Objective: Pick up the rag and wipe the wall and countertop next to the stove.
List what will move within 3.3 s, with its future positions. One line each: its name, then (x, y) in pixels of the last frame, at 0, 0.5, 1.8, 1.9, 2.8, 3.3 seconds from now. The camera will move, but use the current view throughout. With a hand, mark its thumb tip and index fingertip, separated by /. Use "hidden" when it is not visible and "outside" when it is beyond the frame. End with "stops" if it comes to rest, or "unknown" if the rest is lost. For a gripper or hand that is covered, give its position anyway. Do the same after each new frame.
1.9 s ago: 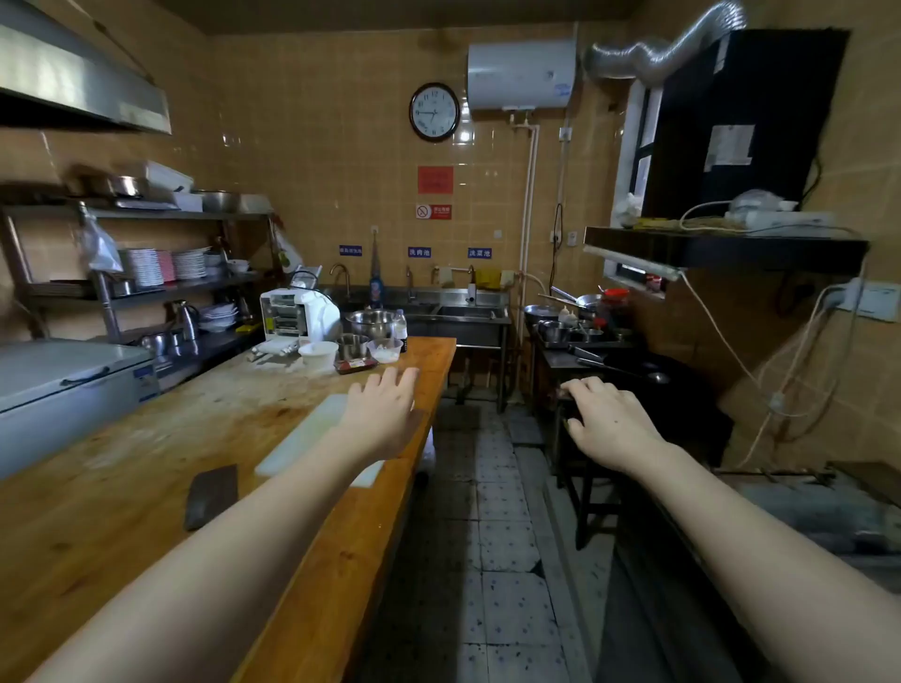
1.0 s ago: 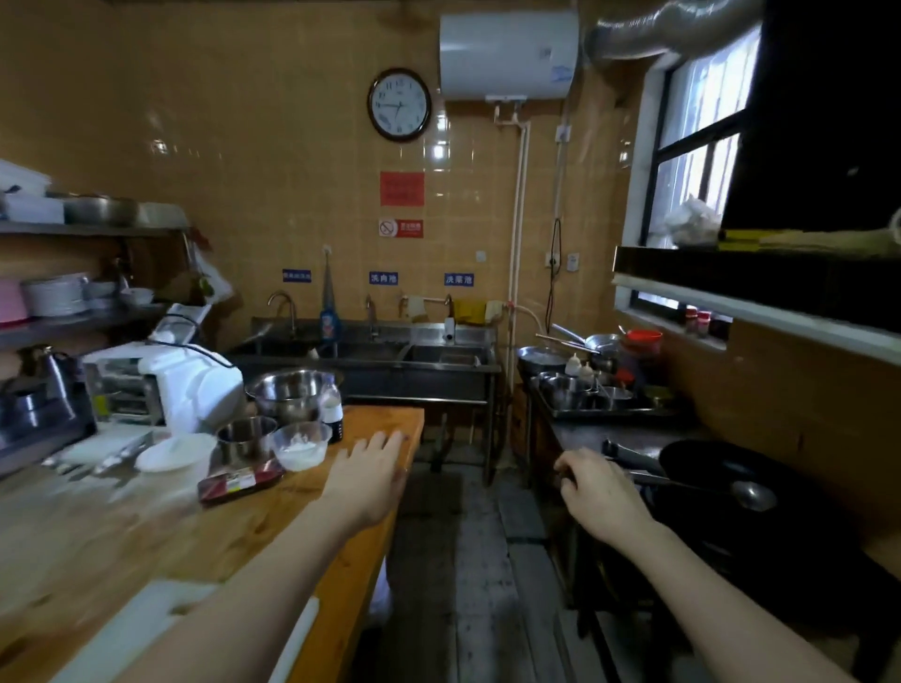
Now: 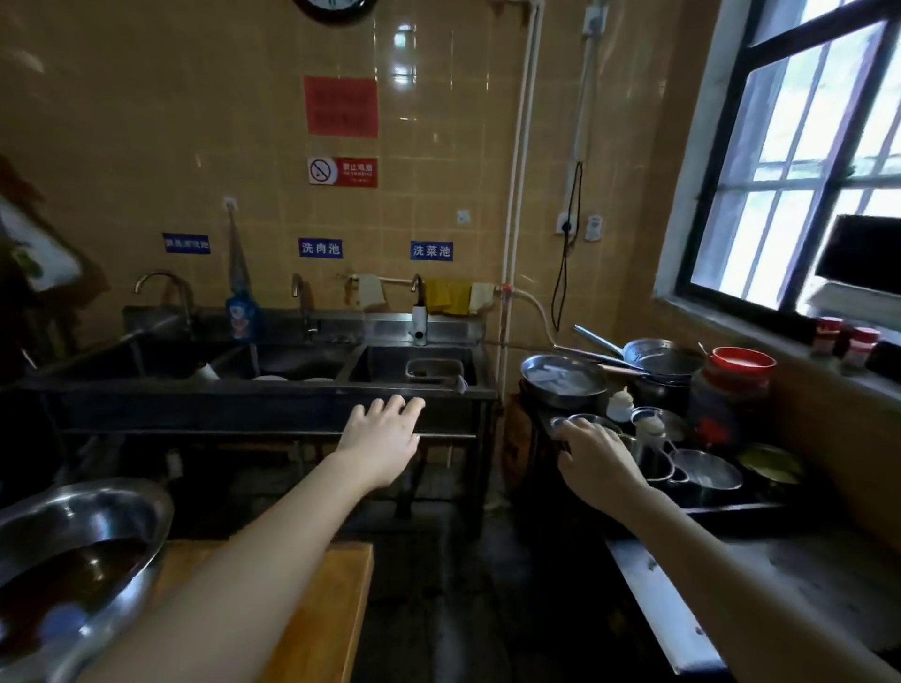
small gray rag: (459, 384) (459, 384) (453, 383) (453, 384) (510, 355) (616, 382)
left hand: (417, 430)/(419, 395) (424, 374)/(423, 358) (417, 358)/(418, 357) (419, 357)/(422, 357) (483, 339)/(486, 338) (585, 360)/(590, 357)
right hand: (565, 451)/(557, 440) (502, 376)/(499, 371) (460, 381)/(456, 374) (461, 381)/(457, 376) (513, 356)/(507, 351) (620, 378)/(617, 372)

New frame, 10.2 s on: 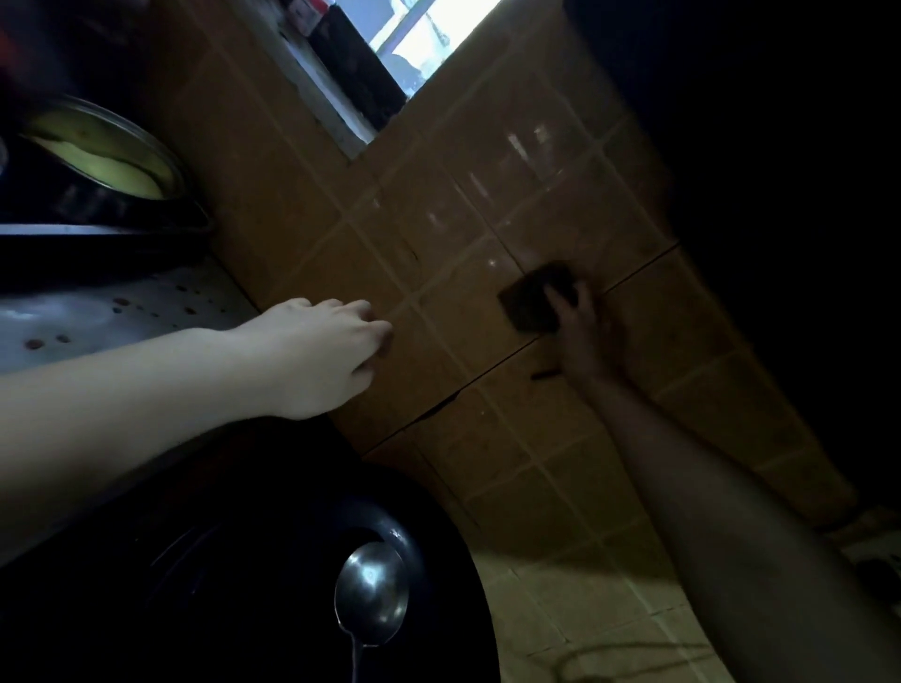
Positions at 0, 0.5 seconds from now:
small gray rag: (535, 297) (484, 327)
left hand: (390, 359)/(399, 337) (360, 392)/(366, 382)
right hand: (562, 323)/(549, 284) (505, 377)/(499, 362)

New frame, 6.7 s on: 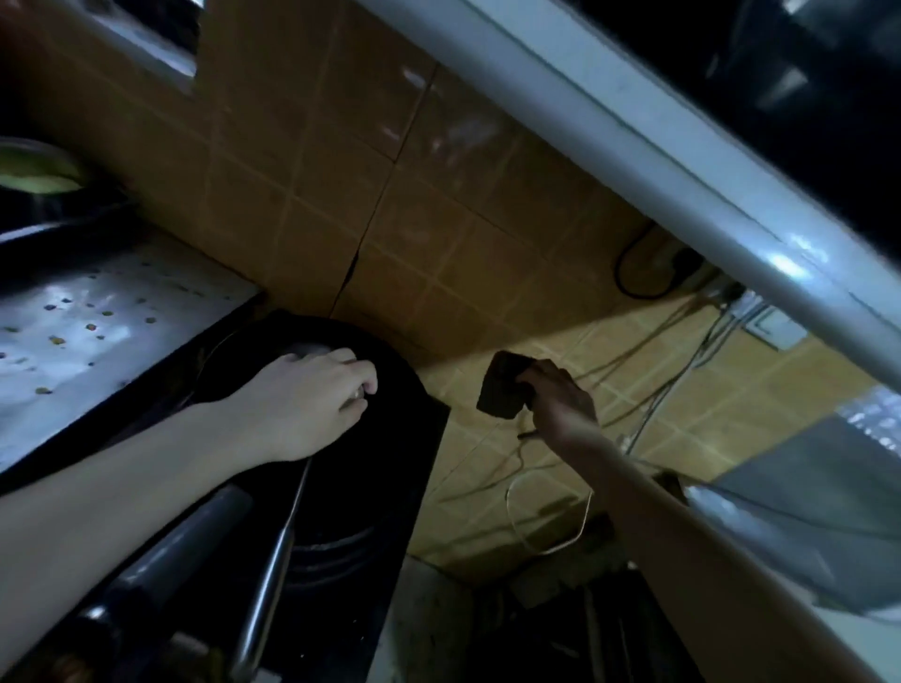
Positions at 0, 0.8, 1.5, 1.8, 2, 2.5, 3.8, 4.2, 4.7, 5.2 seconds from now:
small gray rag: (505, 384) (520, 583) outside outside outside (443, 649) (365, 576) (369, 553) (386, 561) (408, 578)
left hand: (375, 386)/(385, 375) (458, 561)/(460, 546) (503, 678)/(500, 661) outside/(478, 677) outside/(457, 672) (405, 653)/(407, 641) (341, 612)/(343, 598) (340, 610)/(344, 598) (337, 608)/(341, 601) (354, 621)/(358, 614)
right hand: (534, 411)/(516, 384) (550, 602)/(532, 570) outside/(567, 674) outside outside/(524, 680) (455, 667)/(455, 648) (374, 584)/(370, 575) (376, 562)/(371, 551) (397, 567)/(395, 562) (411, 590)/(411, 581)

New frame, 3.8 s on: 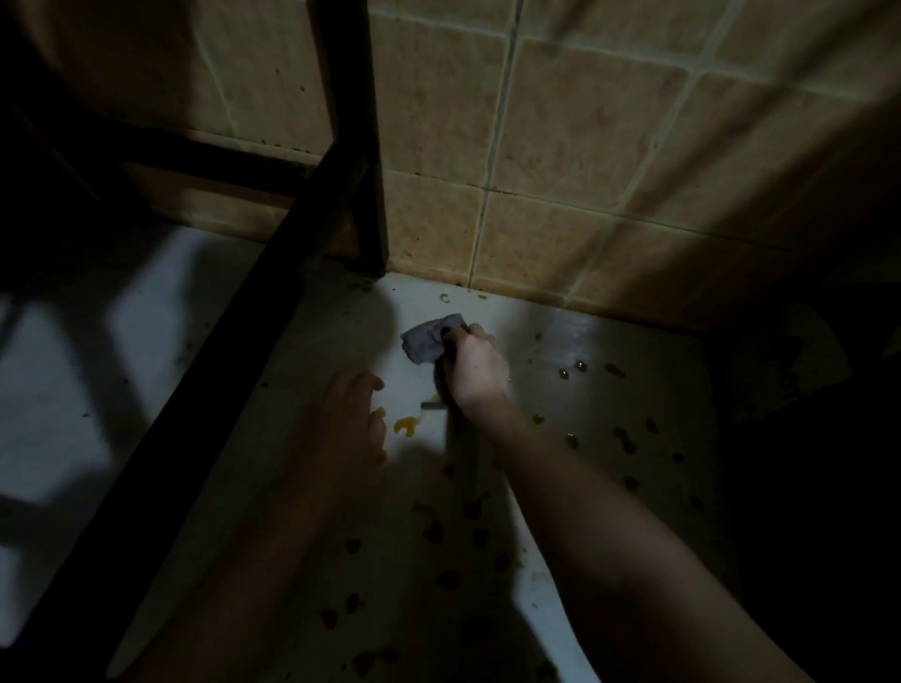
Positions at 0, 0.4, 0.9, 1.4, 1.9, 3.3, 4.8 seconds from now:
small gray rag: (431, 339) (434, 300) (479, 312) (537, 335) (612, 367) (422, 361) (649, 461)
left hand: (378, 407)/(378, 381) (382, 405)/(387, 383) (375, 403)/(381, 389) (418, 422)/(425, 407) (417, 457)/(420, 441) (344, 511)/(353, 493) (415, 535)/(431, 517)
right hand: (456, 351)/(444, 338) (454, 314)/(440, 298) (505, 316)/(501, 311) (551, 356)/(545, 341) (620, 394)/(622, 382) (429, 390)/(428, 367) (658, 490)/(652, 478)

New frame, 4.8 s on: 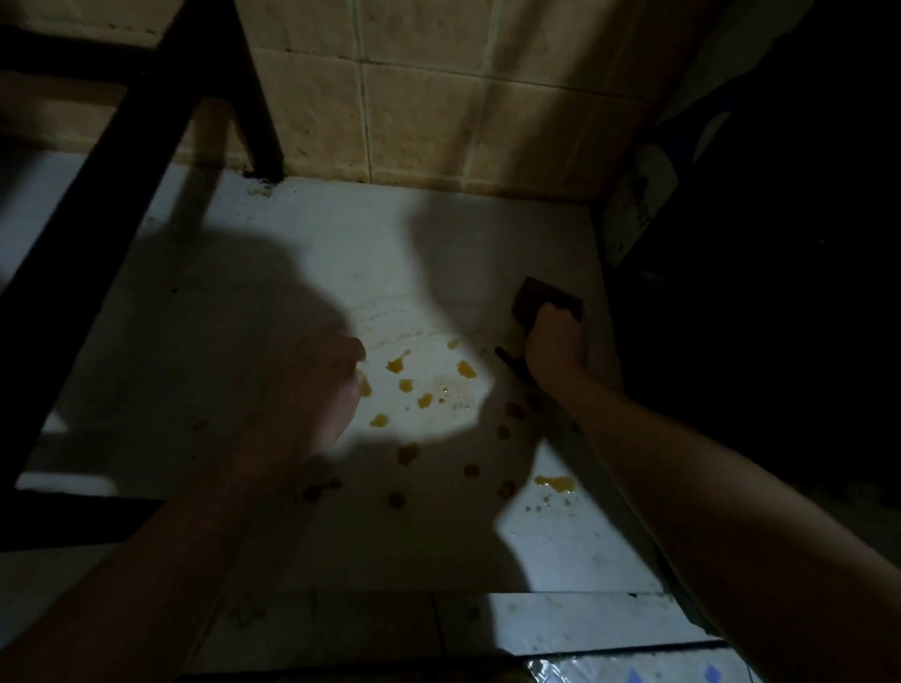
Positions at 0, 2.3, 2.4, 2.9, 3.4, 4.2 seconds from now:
small gray rag: (543, 303) (519, 303) (487, 302) (291, 348) (312, 367) (456, 384)
left hand: (340, 379)/(353, 364) (316, 398)/(323, 378) (302, 413)/(311, 391) (263, 459)/(270, 431) (251, 488)/(267, 466) (293, 469)/(308, 444)
right hand: (552, 323)/(549, 319) (531, 321)/(528, 301) (497, 317)/(490, 309) (317, 366)/(298, 351) (351, 380)/(326, 358) (485, 408)/(467, 393)

